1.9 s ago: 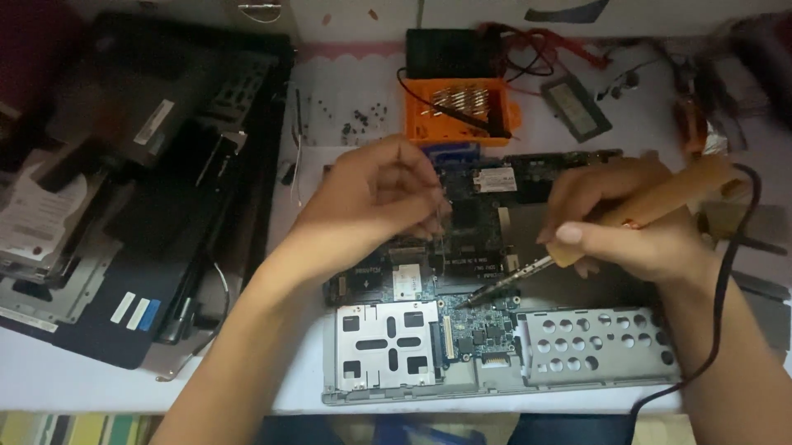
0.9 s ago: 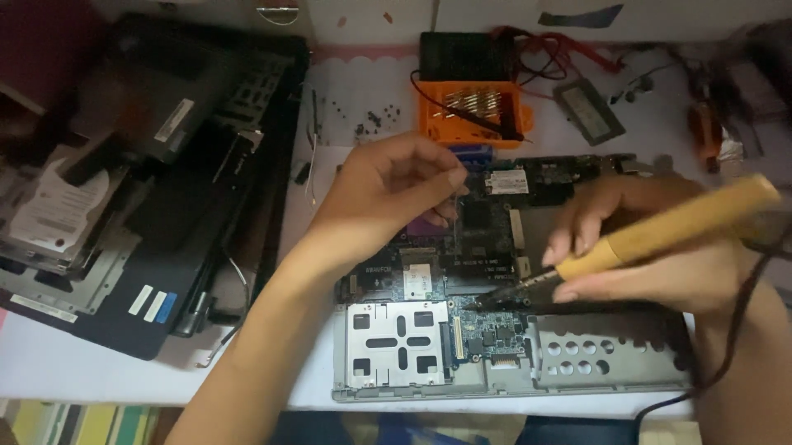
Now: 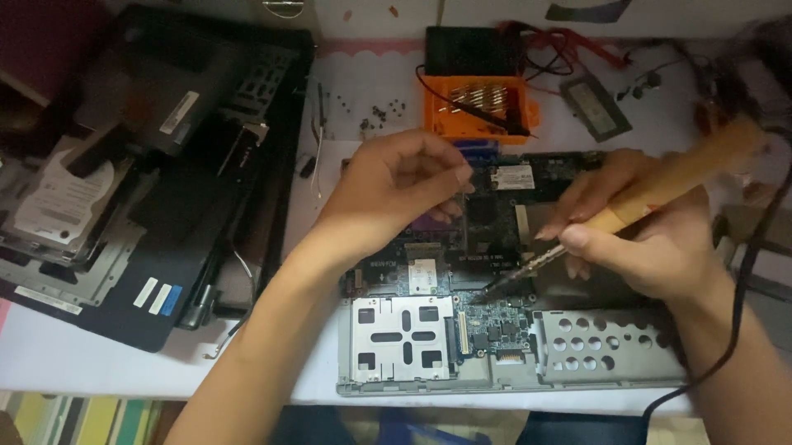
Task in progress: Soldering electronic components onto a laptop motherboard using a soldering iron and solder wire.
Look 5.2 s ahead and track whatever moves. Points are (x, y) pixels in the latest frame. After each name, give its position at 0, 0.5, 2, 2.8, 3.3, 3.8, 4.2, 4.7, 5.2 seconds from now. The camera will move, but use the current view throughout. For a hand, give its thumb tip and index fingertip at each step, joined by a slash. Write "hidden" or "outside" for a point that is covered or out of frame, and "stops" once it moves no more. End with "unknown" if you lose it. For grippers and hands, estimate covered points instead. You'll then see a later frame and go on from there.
thin solder wire: (465, 216) (471, 229) (480, 261) (480, 259) (480, 261) (480, 260) (479, 260) (480, 265) (473, 264)
left hand: (467, 178)/(470, 176) (475, 197)/(474, 193) (485, 245)/(481, 237) (488, 243)/(482, 236) (486, 244)/(481, 233) (486, 241)/(480, 235) (485, 241)/(479, 234) (488, 245)/(477, 234) (477, 253)/(478, 232)

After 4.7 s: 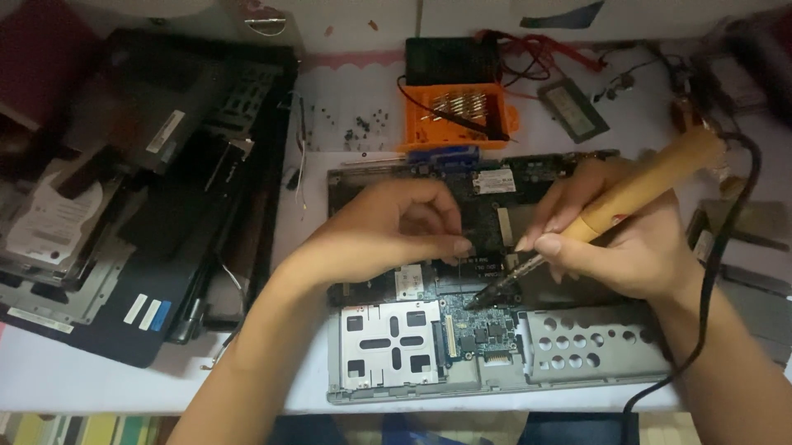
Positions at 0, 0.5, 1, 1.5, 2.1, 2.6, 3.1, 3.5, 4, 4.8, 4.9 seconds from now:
wooden-handled soldering iron: (596, 218) (596, 218) (590, 214) (581, 221) (585, 222) (589, 226) (592, 230) (607, 257) (604, 237) (618, 234) (600, 239)
left hand: (467, 249)/(456, 239) (457, 258)/(457, 237) (449, 248)/(456, 234) (458, 233)/(463, 213) (454, 234)/(464, 214) (458, 235)/(463, 219) (460, 240)/(460, 224) stops
right hand: (532, 244)/(551, 233) (547, 234)/(561, 226) (541, 237)/(551, 232) (530, 244)/(544, 231) (533, 248)/(550, 234) (534, 252)/(548, 240) (538, 264)/(547, 248) (539, 306)/(552, 270) (541, 270)/(556, 255) (556, 263)/(571, 248) (539, 275)/(550, 258)

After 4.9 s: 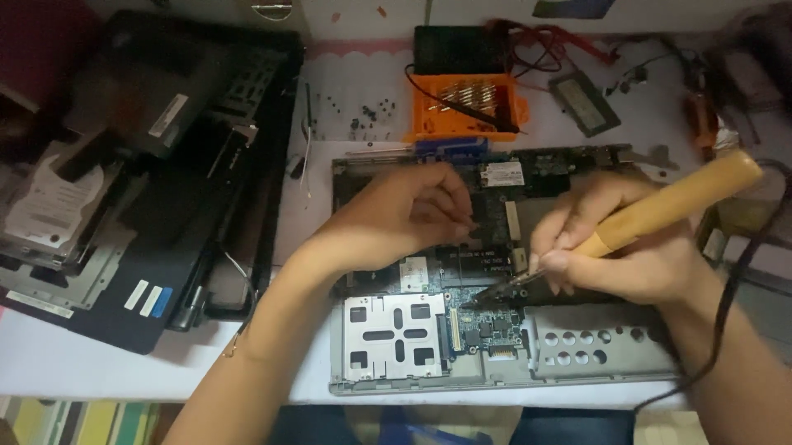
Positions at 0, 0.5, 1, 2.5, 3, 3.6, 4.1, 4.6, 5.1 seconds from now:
wooden-handled soldering iron: (614, 232) (609, 235) (619, 228) (634, 199) (631, 224) (628, 214) (630, 215) (634, 226) (630, 222)
left hand: (466, 236)/(467, 219) (462, 235)/(465, 221) (466, 238)/(468, 220) (469, 222)/(468, 212) (467, 216)/(466, 209) (467, 229)/(466, 232) (472, 233)/(475, 225) (473, 256)/(475, 238) (465, 257)/(477, 227)
right hand: (549, 268)/(562, 251) (547, 270)/(560, 253) (556, 266)/(569, 249) (638, 162)/(612, 191) (584, 236)/(576, 230) (580, 200)/(574, 220) (589, 215)/(587, 224) (577, 214)/(596, 240) (574, 217)/(584, 236)

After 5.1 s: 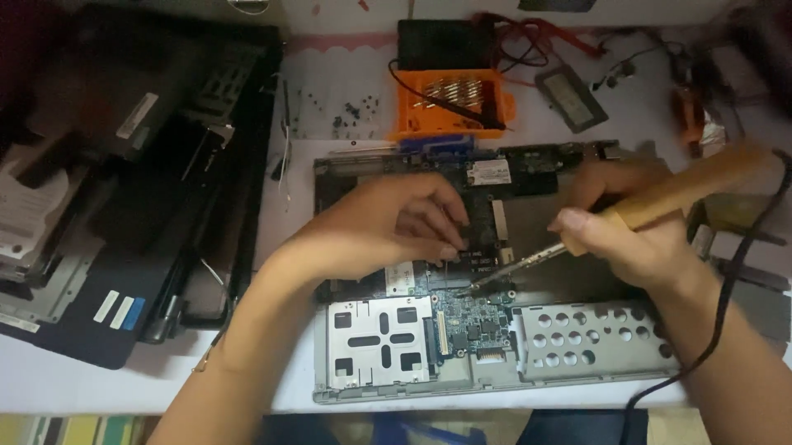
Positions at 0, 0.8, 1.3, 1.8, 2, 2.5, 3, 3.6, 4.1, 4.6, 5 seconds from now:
wooden-handled soldering iron: (616, 220) (662, 176) (659, 179) (656, 180) (672, 187) (551, 253) (548, 260) (549, 269) (550, 272) (563, 245) (559, 251)
thin solder wire: (447, 269) (478, 210) (477, 211) (475, 212) (452, 195) (393, 150) (398, 159) (400, 161) (415, 170) (416, 166) (414, 163)
left hand: (450, 258)/(462, 227) (479, 227)/(474, 204) (479, 227)/(479, 197) (475, 225)/(475, 206) (446, 162)/(449, 158) (372, 101)/(398, 110) (372, 110)/(399, 111) (382, 117)/(410, 117) (409, 129)/(431, 149) (404, 127)/(428, 136) (404, 128)/(426, 135)
right hand: (560, 216)/(570, 235) (628, 145)/(623, 172) (625, 158)/(624, 173) (624, 157)/(608, 175) (609, 176)/(602, 182) (517, 276)/(502, 247) (514, 284)/(505, 255) (518, 296)/(508, 266) (516, 303)/(509, 269) (529, 262)/(525, 234) (530, 271)/(520, 248)

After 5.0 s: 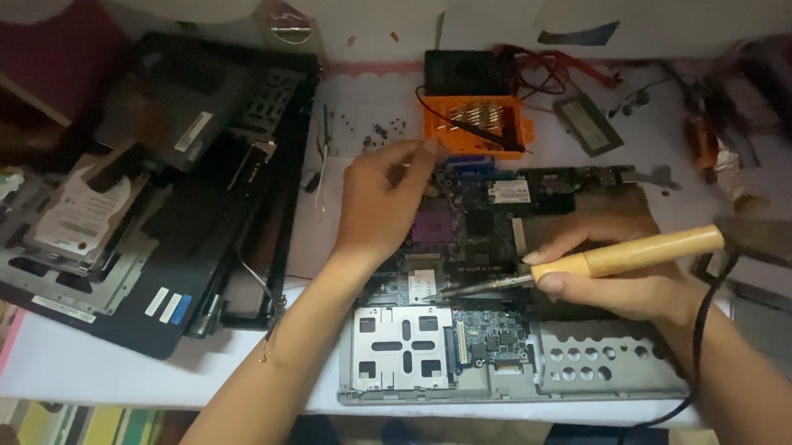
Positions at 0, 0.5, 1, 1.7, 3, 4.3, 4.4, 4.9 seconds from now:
right hand: (547, 284)/(538, 262) (540, 295)/(536, 275) (538, 298)/(539, 280) (540, 298)/(534, 275) (538, 285)/(538, 269) (542, 270)/(542, 268) (539, 270)/(542, 263) (540, 280)/(539, 265)

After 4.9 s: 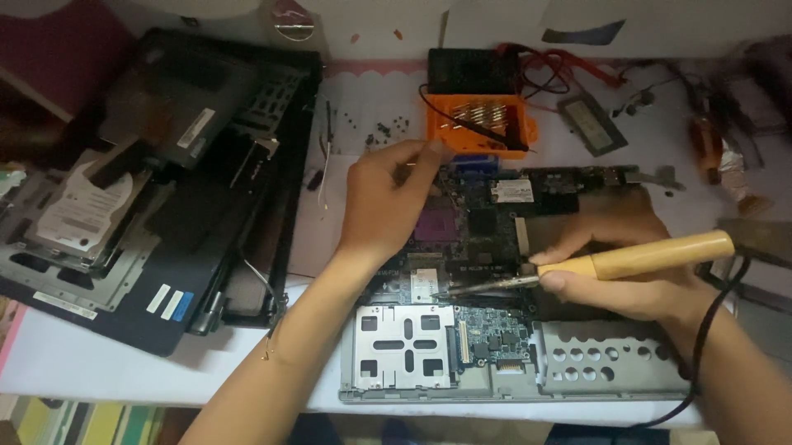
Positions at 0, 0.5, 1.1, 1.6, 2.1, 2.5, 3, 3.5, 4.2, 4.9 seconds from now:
wooden-handled soldering iron: (584, 268) (584, 267) (579, 274) (579, 276) (579, 283) (579, 282) (589, 271) (580, 281) (580, 287) (571, 280)
left hand: (437, 148)/(455, 155) (436, 144)/(455, 156) (435, 145)/(457, 159) (434, 146)/(454, 155) (440, 149)/(459, 161) (441, 152)/(459, 157) (437, 148)/(453, 151) (439, 149)/(453, 174) (453, 152)/(465, 163) (441, 148)/(457, 158)
right hand: (543, 280)/(543, 265) (544, 281)/(541, 263) (545, 291)/(540, 271) (544, 291)/(544, 272) (542, 300)/(539, 281) (543, 301)/(539, 283) (550, 285)/(549, 267) (544, 298)/(538, 278) (540, 310)/(541, 284) (542, 307)/(536, 277)

